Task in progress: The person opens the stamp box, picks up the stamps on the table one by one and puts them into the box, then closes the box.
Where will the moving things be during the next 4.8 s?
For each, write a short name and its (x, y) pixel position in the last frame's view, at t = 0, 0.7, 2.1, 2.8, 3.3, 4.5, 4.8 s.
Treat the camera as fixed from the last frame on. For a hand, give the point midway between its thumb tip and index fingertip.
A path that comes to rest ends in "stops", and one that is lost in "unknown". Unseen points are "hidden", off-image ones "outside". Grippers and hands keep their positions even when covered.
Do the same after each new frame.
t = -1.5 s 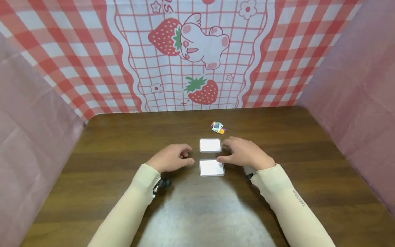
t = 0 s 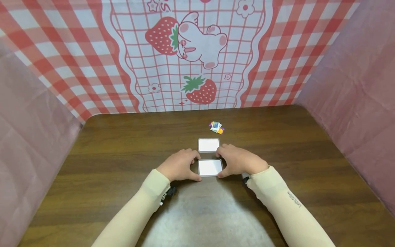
right hand: (222, 167) (216, 166) (213, 166) (214, 167) (213, 167) stops

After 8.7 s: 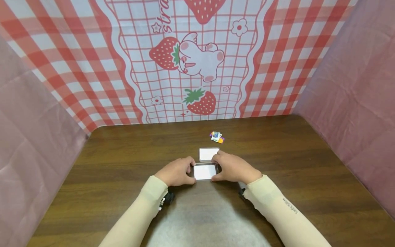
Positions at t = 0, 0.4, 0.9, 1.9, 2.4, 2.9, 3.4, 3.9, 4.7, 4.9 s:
clear plastic box lid: (206, 172) (206, 171) (206, 171) (217, 157) (232, 159) (237, 160) (238, 162) (241, 165) stops
right hand: (216, 172) (216, 171) (216, 171) (228, 158) (241, 161) (246, 162) (247, 163) (252, 168) (248, 162) (244, 157)

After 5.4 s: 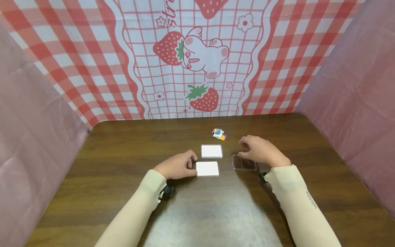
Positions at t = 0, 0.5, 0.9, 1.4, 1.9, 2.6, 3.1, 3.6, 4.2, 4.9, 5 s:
clear plastic box lid: (212, 151) (212, 151) (212, 151) (212, 151) (212, 151) (212, 151) (211, 151) (206, 151) stops
white stamp box base: (212, 152) (212, 152) (212, 152) (212, 152) (212, 152) (212, 152) (211, 151) (206, 152) stops
left hand: (201, 166) (193, 157) (192, 158) (191, 157) (192, 154) (194, 153) (195, 154) (196, 153) stops
right hand: (243, 150) (240, 151) (239, 153) (237, 153) (232, 152) (222, 150) (224, 151) (219, 153) (214, 151) stops

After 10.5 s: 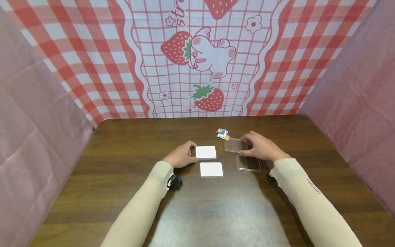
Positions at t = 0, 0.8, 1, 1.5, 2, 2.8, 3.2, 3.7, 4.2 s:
clear plastic box lid: (236, 145) (245, 146) (245, 146) (246, 147) (246, 147) (245, 147) (245, 147) (245, 147) hidden
left hand: (201, 152) (201, 151) (201, 152) (201, 152) (201, 152) (198, 154) (204, 165) (205, 169) (206, 169)
right hand: (243, 148) (252, 147) (251, 147) (252, 147) (252, 147) (234, 143) (230, 146) stops

